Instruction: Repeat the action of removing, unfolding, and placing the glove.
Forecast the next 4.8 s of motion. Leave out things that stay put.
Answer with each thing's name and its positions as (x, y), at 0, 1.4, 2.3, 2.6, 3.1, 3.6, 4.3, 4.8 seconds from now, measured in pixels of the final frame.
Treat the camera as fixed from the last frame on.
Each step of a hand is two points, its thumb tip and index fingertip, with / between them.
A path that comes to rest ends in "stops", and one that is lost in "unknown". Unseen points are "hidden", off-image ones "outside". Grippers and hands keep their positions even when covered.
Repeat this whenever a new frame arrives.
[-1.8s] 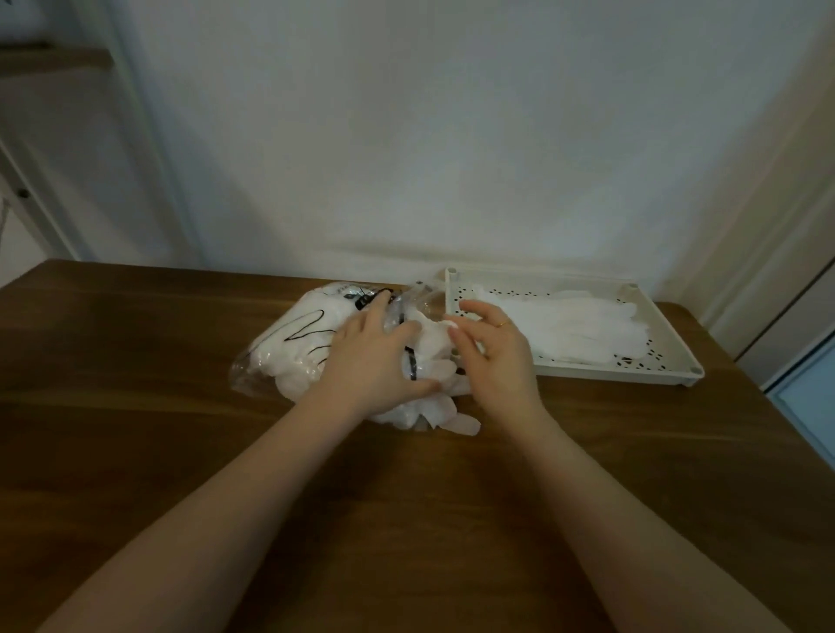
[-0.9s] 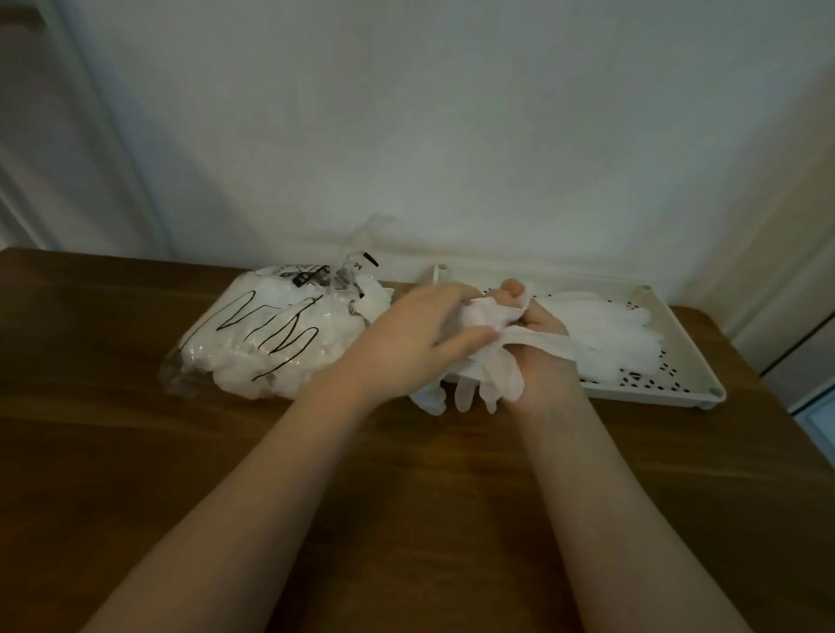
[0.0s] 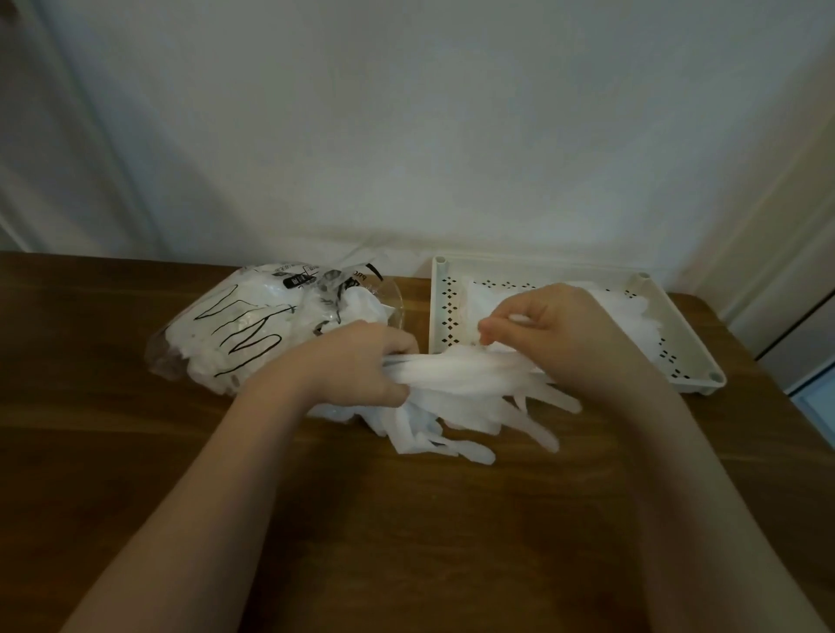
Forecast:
white disposable glove: (470, 378) (486, 321) (538, 351) (516, 325) (532, 315) (572, 294) (543, 325) (536, 321)
white disposable glove: hidden (380, 365) (393, 404) stops
left hand: (409, 390)/(417, 375) (388, 282)/(398, 287) (520, 283)/(514, 292) (534, 227)/(544, 259) (552, 217)/(556, 239) (545, 243)/(551, 221) (489, 281)/(511, 292) (510, 305)/(482, 310)
right hand: (475, 318)/(472, 337) (489, 284)/(468, 290) (533, 298)/(507, 310) (575, 297)/(561, 303) (602, 263)/(591, 282) (603, 284)/(582, 278) (536, 291)/(522, 293) (556, 299)/(562, 281)

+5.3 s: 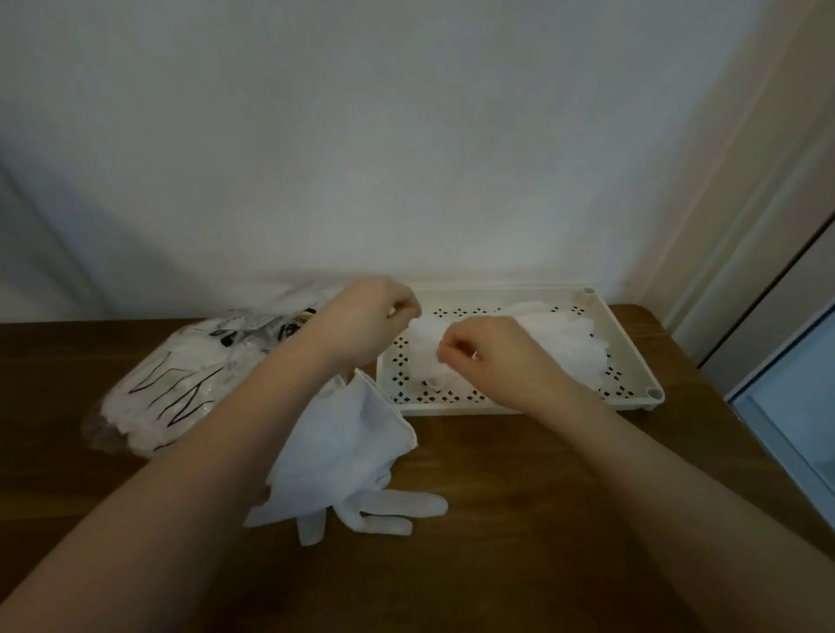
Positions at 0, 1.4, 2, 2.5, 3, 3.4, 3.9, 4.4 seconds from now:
white disposable glove: (339, 446) (462, 422) (489, 344) (498, 345) (467, 353) (479, 355) (480, 352) (511, 350)
left hand: (414, 302)/(418, 307) (482, 367)/(453, 355) (414, 289)/(430, 299) (433, 312)/(426, 311) (430, 319)/(417, 317) (414, 328)/(408, 314) (470, 362)/(439, 320) (412, 325)/(447, 305)
right hand: (437, 343)/(440, 359) (442, 343)/(431, 362) (539, 324)/(529, 340) (550, 286)/(551, 296) (477, 376)/(468, 328) (547, 366)/(513, 345) (495, 366)/(502, 320) (407, 391)/(406, 400)

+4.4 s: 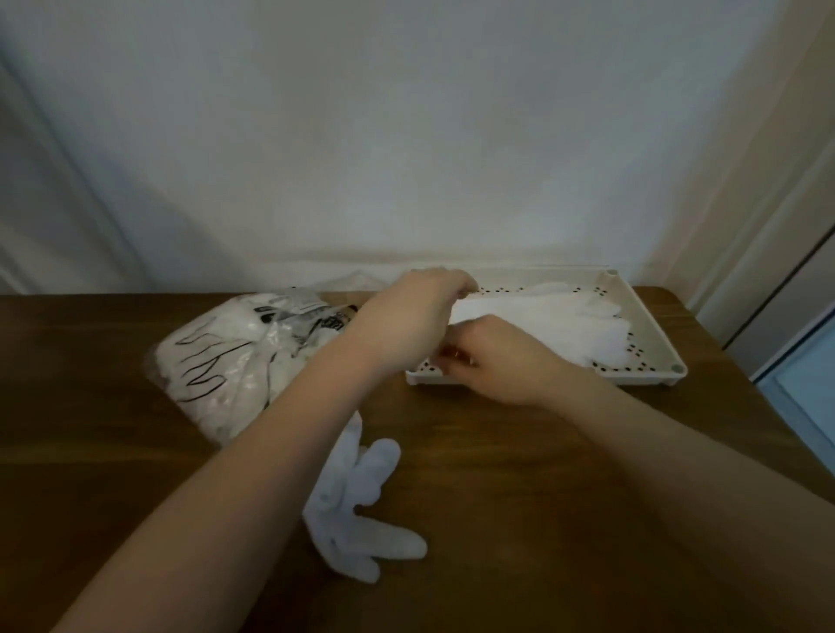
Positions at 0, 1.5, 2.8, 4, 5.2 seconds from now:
white disposable glove: (346, 502) (413, 403) (492, 352) (523, 324) (502, 328)
left hand: (444, 291)/(477, 274) (381, 403)/(363, 418) (473, 291)/(478, 290) (448, 320)/(453, 318) (503, 358)/(470, 302)
right hand: (437, 355)/(435, 364) (416, 383)/(405, 387) (552, 340)/(557, 353) (596, 333)/(581, 331) (515, 338)/(535, 305)

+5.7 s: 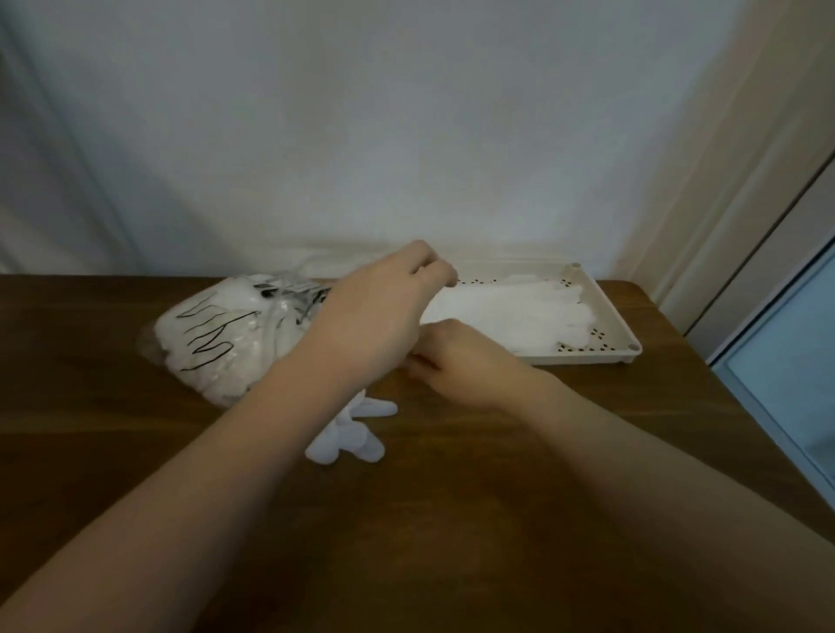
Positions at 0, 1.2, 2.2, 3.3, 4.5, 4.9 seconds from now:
white disposable glove: (347, 428) (412, 405) (485, 322) (436, 355) (476, 345) (506, 320)
left hand: (400, 297)/(448, 271) (313, 380)/(364, 328) (452, 449)/(486, 403) (399, 314)/(371, 353) (482, 266)/(484, 250) (481, 263)/(491, 234)
right hand: (397, 352)/(398, 363) (397, 373)/(412, 353) (511, 267)/(489, 287) (458, 288)/(461, 312) (516, 290)/(505, 292) (526, 325)/(530, 344)

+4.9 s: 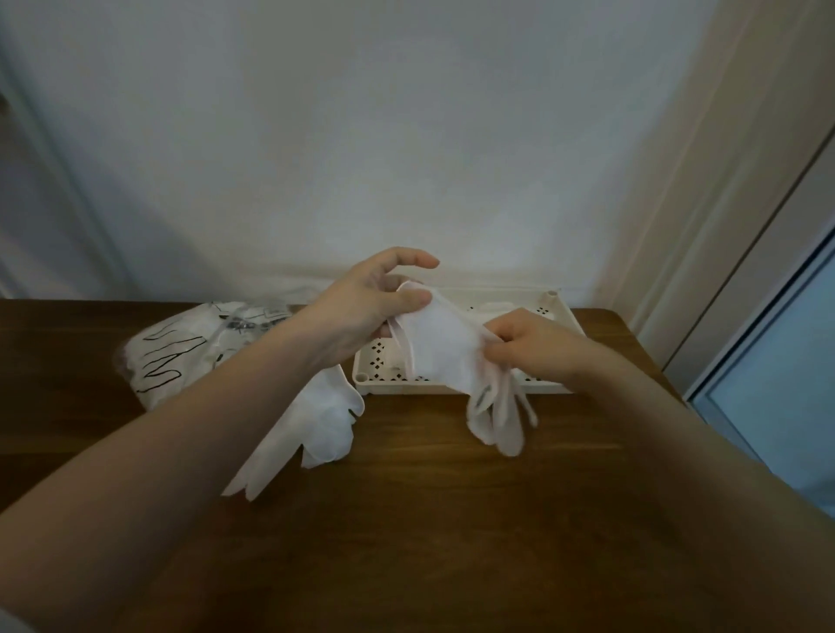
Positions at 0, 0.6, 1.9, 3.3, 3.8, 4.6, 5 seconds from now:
clear plastic bag of gloves: (193, 347) (193, 347) (193, 347) (202, 364) (206, 359) stops
white disposable glove: (454, 350) (476, 317) (461, 341) (500, 358) hidden hidden hidden
white disposable glove: hidden hidden hidden (362, 378) (386, 441) (412, 400) (439, 377)
left hand: (431, 294)/(441, 266) (397, 281)/(420, 279) (392, 346)/(396, 340) (316, 410)/(317, 374) (404, 349)/(421, 337) (395, 312)/(397, 334) (360, 318)/(395, 295)
right hand: (483, 354)/(487, 373) (527, 295)/(518, 302) (481, 344)/(494, 327) (410, 307)/(398, 303) (393, 365)/(368, 348) (439, 330)/(413, 330) (473, 311)/(449, 338)

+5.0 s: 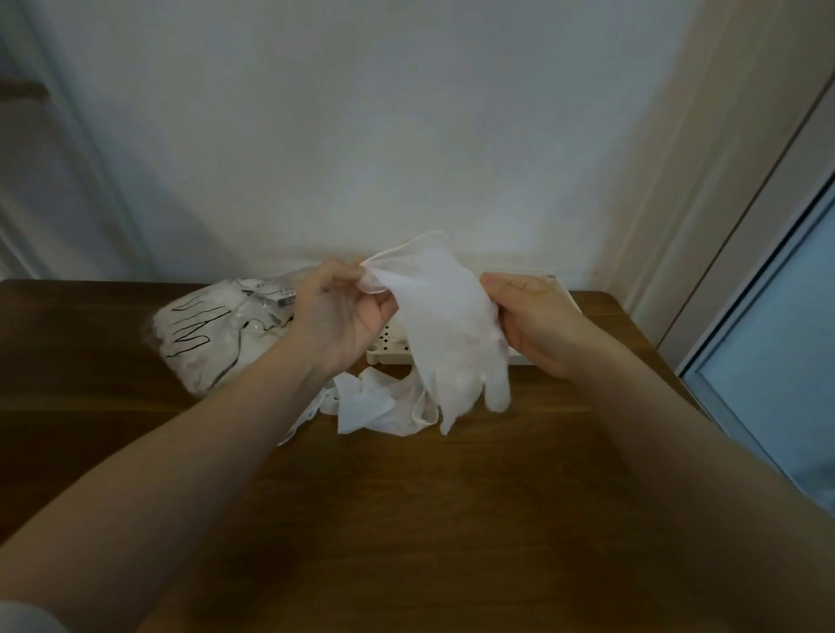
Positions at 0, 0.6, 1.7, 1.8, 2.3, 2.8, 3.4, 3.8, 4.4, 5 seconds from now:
white disposable glove: (447, 320) (488, 320) (466, 305) (463, 306) (506, 301) (463, 313) (463, 313) (463, 313) hidden hidden
white disposable glove: (385, 402) (385, 402) (385, 402) (385, 402) (385, 402) (385, 402) (404, 406) (414, 355) (426, 354) (446, 330)
left hand: (377, 274)/(407, 256) (461, 292)/(458, 289) (421, 302)/(425, 306) (414, 308)/(412, 316) (457, 300)/(456, 280) (431, 294)/(423, 272) (403, 407)/(382, 398) (347, 357)/(359, 351) (420, 292)/(430, 292) (381, 293)/(398, 286)
right hand: (476, 277)/(455, 300) (481, 275)/(465, 292) (494, 326)/(497, 328) (495, 316)/(494, 322) (442, 328)/(444, 299) (479, 294)/(475, 279) (415, 387)/(419, 391) (458, 291)/(448, 300) (461, 278)/(447, 281) (458, 298)/(446, 309)

